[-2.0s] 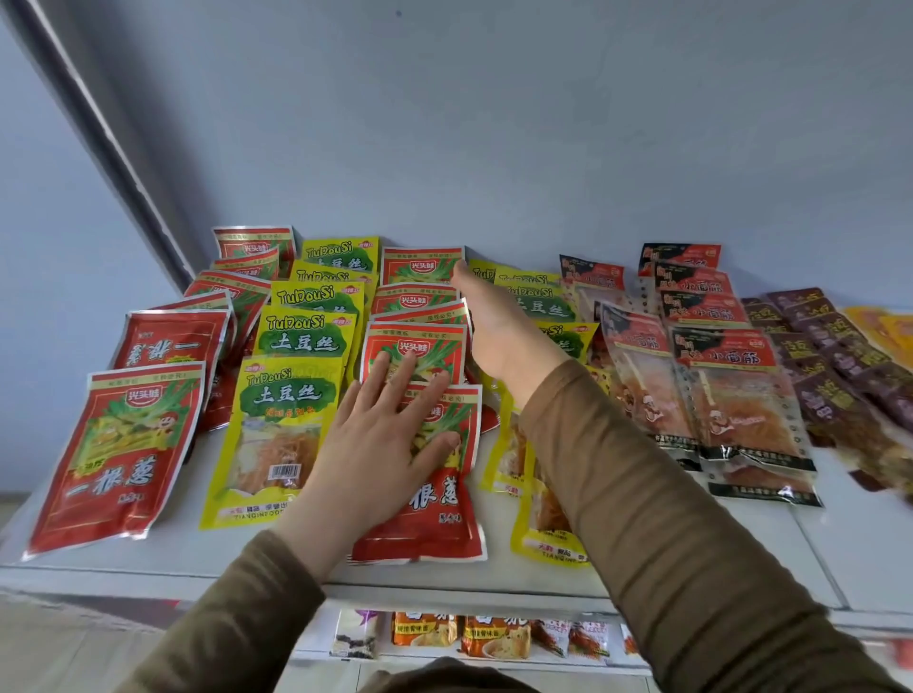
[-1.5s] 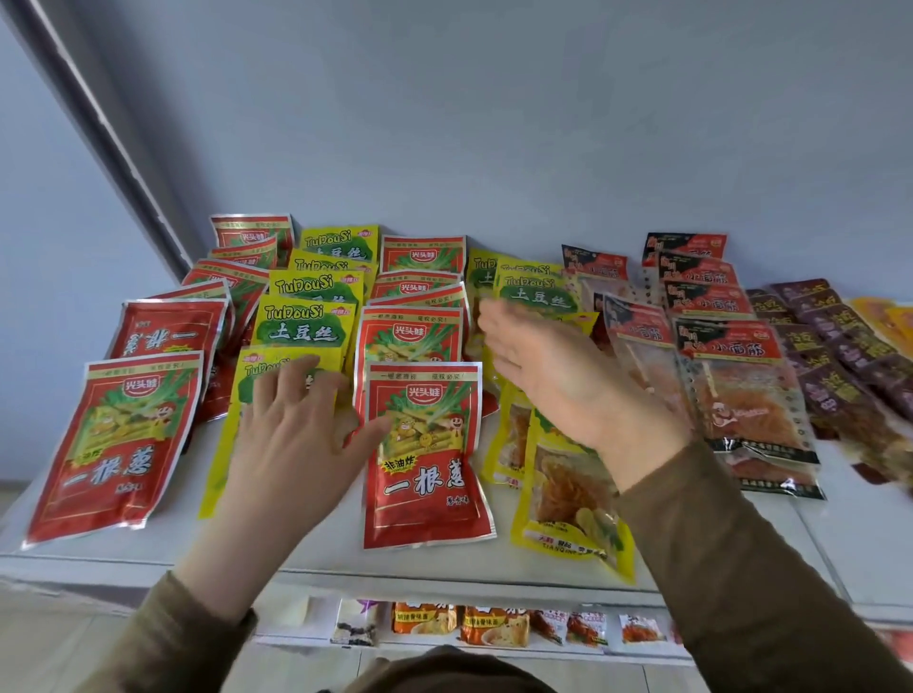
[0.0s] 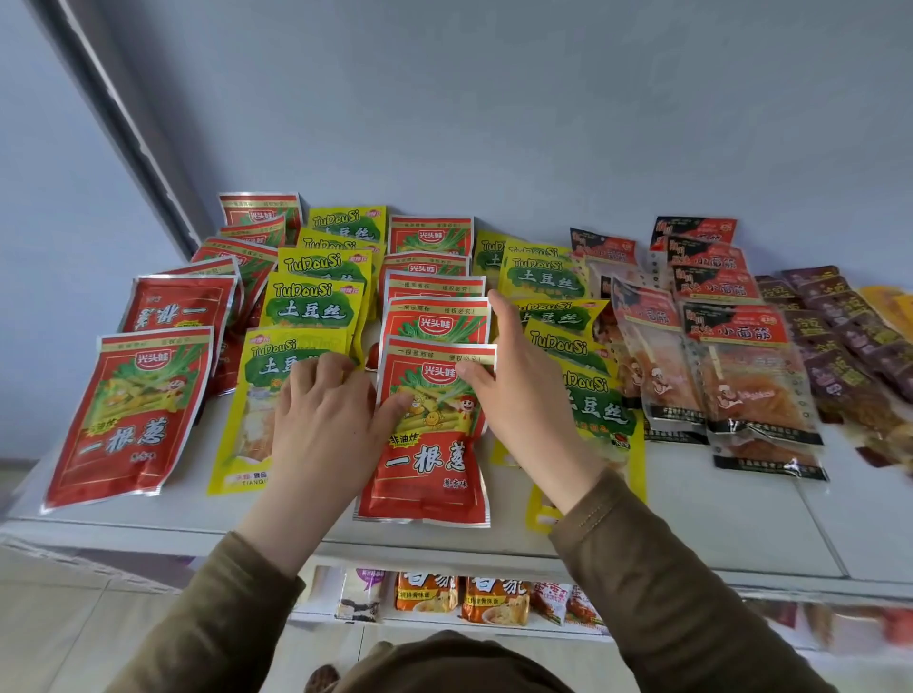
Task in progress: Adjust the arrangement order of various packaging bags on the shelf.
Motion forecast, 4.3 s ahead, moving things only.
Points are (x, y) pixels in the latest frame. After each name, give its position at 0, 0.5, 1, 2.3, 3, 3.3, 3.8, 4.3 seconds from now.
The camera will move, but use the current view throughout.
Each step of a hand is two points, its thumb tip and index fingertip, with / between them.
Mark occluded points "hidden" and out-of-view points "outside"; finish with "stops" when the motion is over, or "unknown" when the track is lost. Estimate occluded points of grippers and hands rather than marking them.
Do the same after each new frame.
red and green snack bag: (429, 433) (418, 430) (388, 414) (387, 430) stops
yellow shredded potato bag: (592, 443) (592, 443) (592, 443) (544, 465) (555, 462) (553, 461) (567, 459) (567, 441)
pair of yellow shredded potato bags: (536, 272) (536, 272) (536, 272) (536, 272) (517, 273) (506, 271) (525, 243) (522, 252)
left hand: (408, 391)/(365, 403) (471, 478)/(448, 389) (456, 447)/(430, 361) (573, 395)/(546, 320) (583, 385)/(548, 326) (581, 381)/(544, 323) (601, 377)/(567, 311) (580, 337)/(549, 292)
right hand: (457, 361)/(492, 288) (445, 365)/(468, 302) (483, 350)/(482, 309) (554, 298)/(555, 292) (554, 264)/(540, 281) (534, 262)/(533, 275) (554, 235)/(556, 228) (560, 235)/(548, 231)

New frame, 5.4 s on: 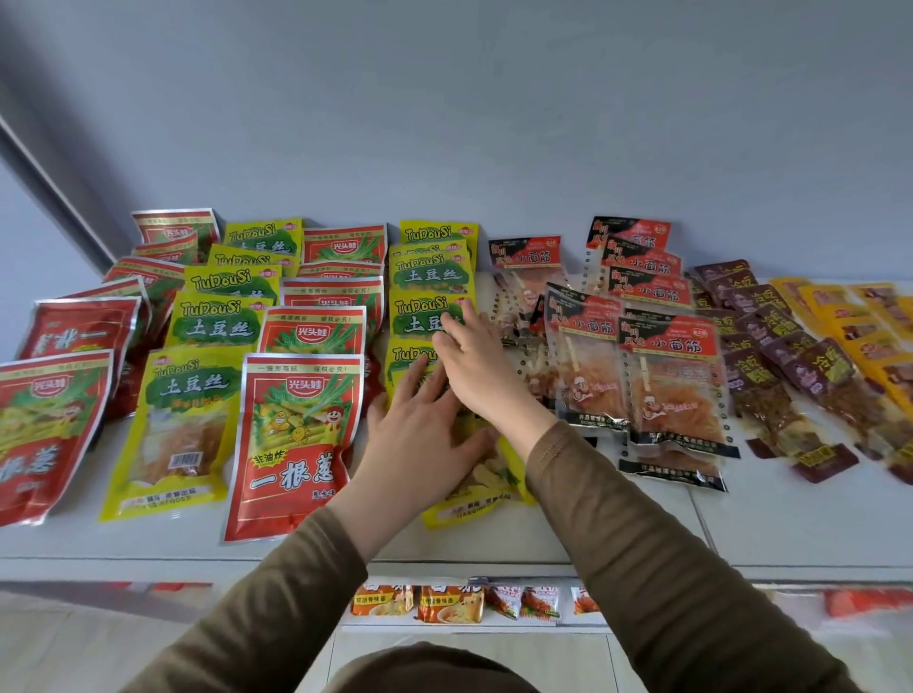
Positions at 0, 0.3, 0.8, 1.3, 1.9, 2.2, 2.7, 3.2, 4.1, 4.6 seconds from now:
yellow shredded potato bag: (464, 443) (453, 439) (444, 446) (436, 449) (407, 443) stops
red and black topped gluten snack bag: (586, 357) (586, 357) (586, 357) (586, 357) (586, 357) (586, 357) (596, 374) (630, 392) (667, 452) (659, 384)
left hand: (496, 423)/(475, 363) (407, 423)/(402, 376) (452, 473)/(426, 392) (421, 458)/(418, 389) (424, 455)/(426, 398) (525, 421)/(529, 369) (585, 415)/(581, 358) (578, 388)/(541, 319) (582, 404)/(518, 309) (548, 334)/(491, 263)
right hand: (439, 330)/(442, 316) (479, 336)/(460, 306) (455, 454)/(447, 407) (445, 461)/(447, 408) (510, 419)/(503, 388) (611, 354)/(611, 325) (638, 330)/(629, 313) (611, 354)/(624, 321) (611, 370)/(623, 331) (590, 355)/(612, 298)

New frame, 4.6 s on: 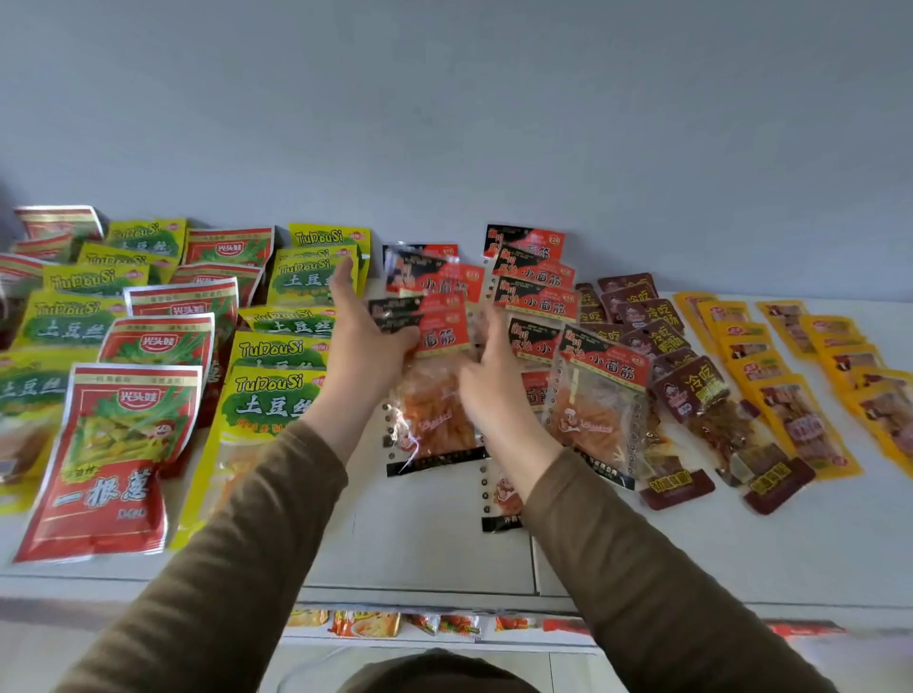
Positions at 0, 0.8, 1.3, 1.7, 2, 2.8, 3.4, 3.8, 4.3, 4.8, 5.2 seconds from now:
red and black topped gluten snack bag: (429, 393) (432, 445) (432, 445) (432, 445) (432, 445) (432, 445) (432, 445) (432, 445) (429, 455) (397, 448) (392, 445)
bunch of red and black topped gluten snack bags: (424, 257) (421, 267) (408, 241) (420, 245) (409, 244) (415, 250) (423, 251) (421, 250) (428, 252) (417, 258) (412, 265)
left hand: (412, 335)/(351, 259) (421, 278)/(376, 276) (398, 267)/(401, 253) (416, 261)/(406, 268) (399, 275)/(390, 261) (399, 286)/(395, 263) (418, 293)/(397, 265) (423, 286)/(400, 266) (467, 364)/(437, 300) (463, 456)/(458, 388) (467, 454)/(467, 376)
right hand: (451, 357)/(481, 298) (446, 287)/(463, 277) (452, 233)/(472, 254) (442, 272)/(448, 242) (444, 230)/(450, 265) (460, 249)/(456, 258) (470, 227)/(452, 252) (451, 217)/(431, 262) (438, 260)/(433, 269) (441, 278)/(430, 286) (446, 265)/(440, 275)

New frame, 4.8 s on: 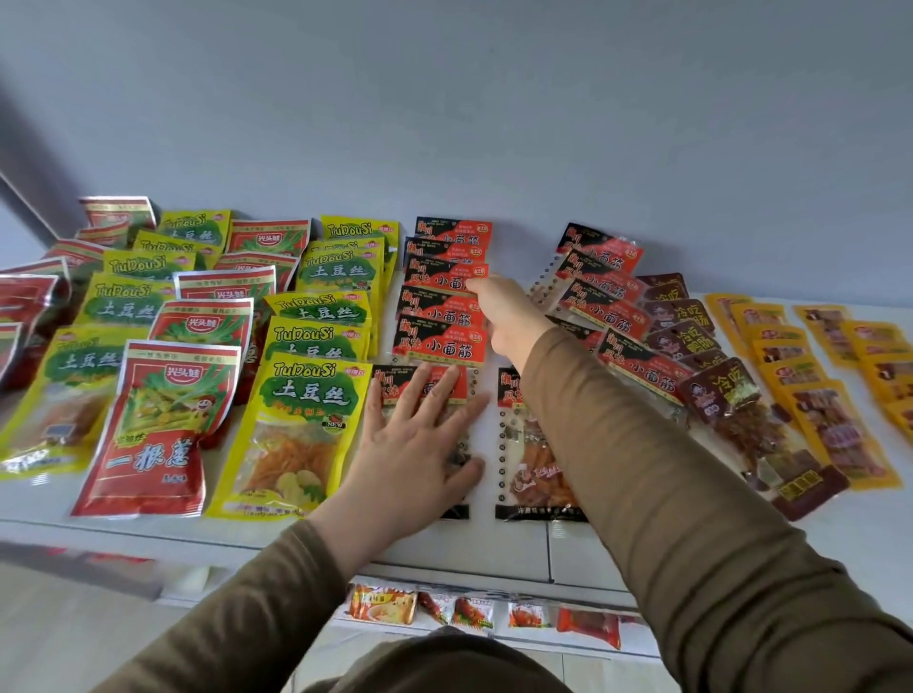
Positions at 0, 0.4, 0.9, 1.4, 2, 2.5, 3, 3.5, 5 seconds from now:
bunch of red and black topped gluten snack bags: (448, 260) (443, 266) (430, 267) stops
red and black topped gluten snack bag: (639, 390) (639, 390) (639, 390) (639, 390) (613, 417) (625, 447) (566, 435) (563, 430) (557, 401)
red and black topped gluten snack bag: (544, 447) (544, 447) (544, 447) (544, 447) (531, 458) (517, 411) (498, 420) (507, 433) (527, 417)
bunch of red and black topped gluten snack bags: (595, 277) (595, 277) (595, 277) (595, 277) (595, 277) (595, 277) (595, 277) (597, 286) (540, 265)
left hand: (484, 454)/(482, 387) (488, 452)/(491, 375) (460, 464)/(459, 393) (459, 436)/(456, 369) (602, 514)/(591, 410) (565, 481)/(584, 438) (502, 479)/(514, 441) (601, 437)/(564, 370) (575, 451)/(552, 365)
right hand: (470, 280)/(459, 287) (476, 268)/(469, 277) (456, 320)/(475, 305) (519, 300)/(516, 272) (596, 380)/(612, 335) (616, 368)/(634, 335) (645, 329)/(642, 305) (613, 320)/(621, 295) (575, 317)/(580, 296)

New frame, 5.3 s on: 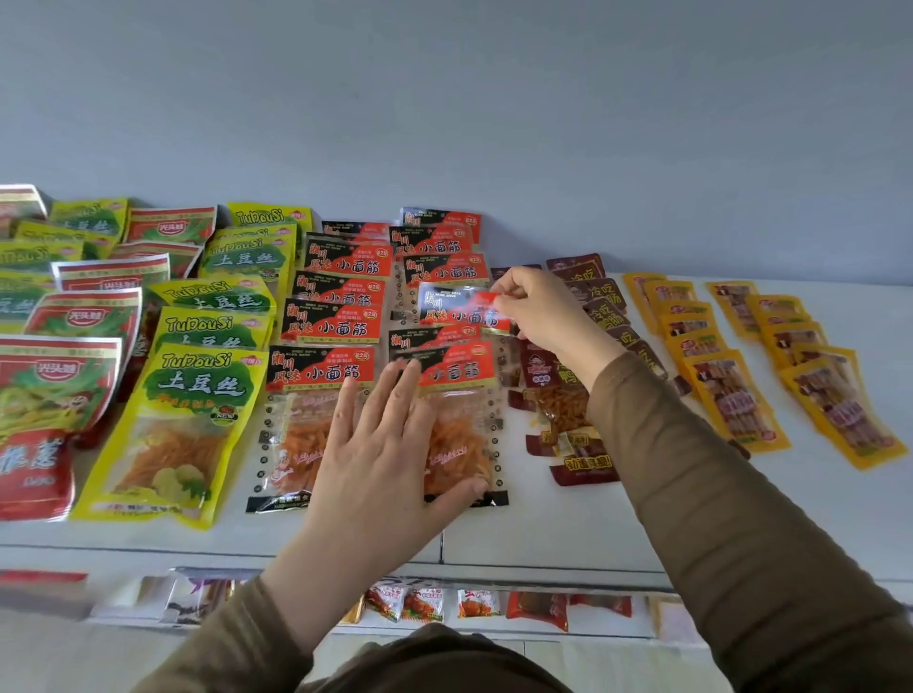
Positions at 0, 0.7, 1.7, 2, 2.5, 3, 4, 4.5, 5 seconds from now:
red and black topped gluten snack bag: (464, 336) (439, 337) hidden hidden hidden hidden hidden hidden hidden
red and black topped gluten snack bag: (447, 421) (443, 432) (430, 442) (434, 453) (415, 460) (415, 456) (423, 438) (418, 427) (423, 428)
left hand: (484, 477)/(430, 421) (475, 483)/(447, 397) (476, 400)/(459, 337) (489, 417)/(478, 354) (471, 414)/(466, 358) (451, 438)/(443, 370) (452, 457)/(450, 388) (425, 465)/(426, 388) (449, 489)/(432, 410)
right hand: (495, 297)/(491, 298) (463, 308)/(463, 254) (470, 257)/(493, 239) (451, 234)/(470, 246) (464, 257)/(461, 263) (459, 314)/(472, 294) (477, 328)/(492, 307) (487, 335)/(493, 314) (471, 418)/(482, 376)

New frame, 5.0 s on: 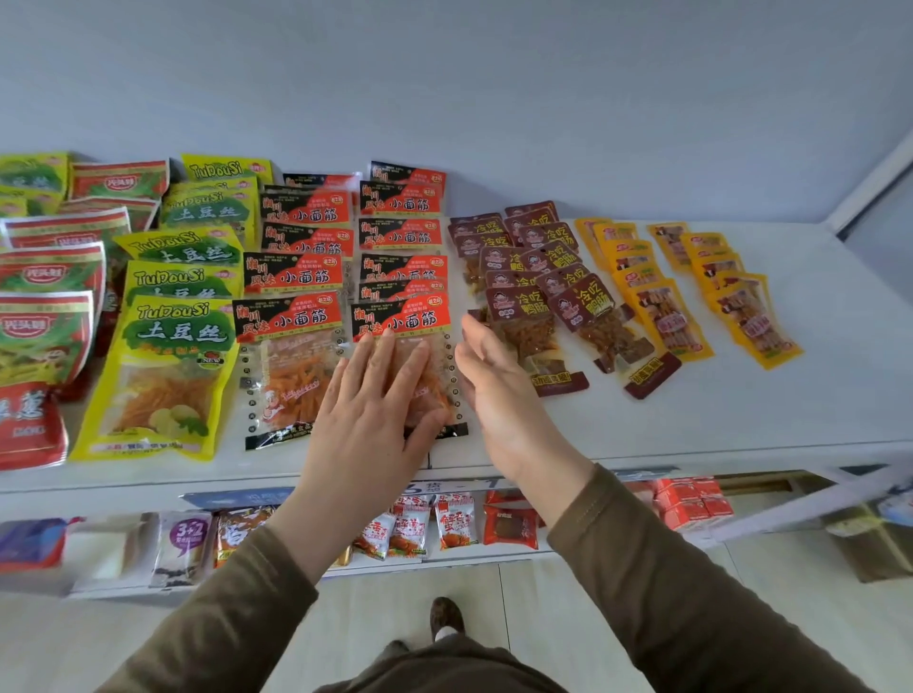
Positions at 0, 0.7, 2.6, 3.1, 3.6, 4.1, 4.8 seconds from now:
red and black topped gluten snack bag: (407, 372) (363, 401) stops
row of maroon snack packets: (511, 300) (493, 309) (497, 282) (490, 285) (495, 279) (506, 280) (494, 282)
left hand: (441, 406)/(420, 342) (526, 341)/(507, 292) (542, 330)/(527, 284) (550, 332)/(525, 289) (543, 352)/(515, 298) (541, 362)/(525, 307) (555, 354)/(542, 301)
right hand: (456, 345)/(462, 311) (536, 312)/(513, 277) (507, 222)/(496, 212) (471, 245)/(463, 228) (500, 271)/(474, 254) (527, 251)/(500, 231) (560, 237)/(534, 219)

